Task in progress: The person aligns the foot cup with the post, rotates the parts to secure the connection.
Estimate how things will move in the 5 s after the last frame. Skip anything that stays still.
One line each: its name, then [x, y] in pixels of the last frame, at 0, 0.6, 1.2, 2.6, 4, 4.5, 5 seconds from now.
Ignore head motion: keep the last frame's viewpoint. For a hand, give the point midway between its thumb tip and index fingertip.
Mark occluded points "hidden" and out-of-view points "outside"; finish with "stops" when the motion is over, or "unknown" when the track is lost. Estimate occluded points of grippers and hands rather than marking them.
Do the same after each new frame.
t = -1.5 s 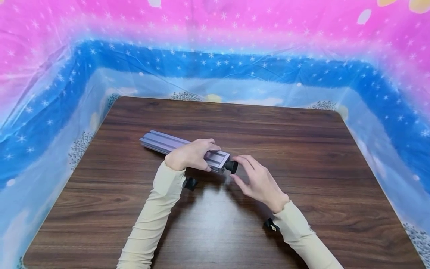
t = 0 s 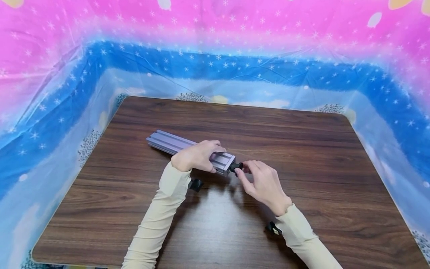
black foot cup: [237, 168] [236, 168] [236, 168] [235, 168] [236, 163] [236, 164] [241, 160]

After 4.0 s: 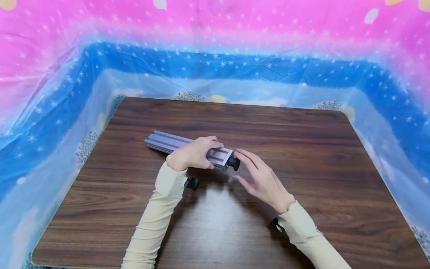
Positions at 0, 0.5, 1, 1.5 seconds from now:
silver aluminum extrusion post: [188, 149] [187, 149] [190, 149] [198, 151]
black foot cup: [234, 162] [234, 164] [239, 160] [249, 156]
left hand: [215, 157] [214, 158] [218, 155] [229, 154]
right hand: [230, 163] [231, 163] [236, 159] [245, 155]

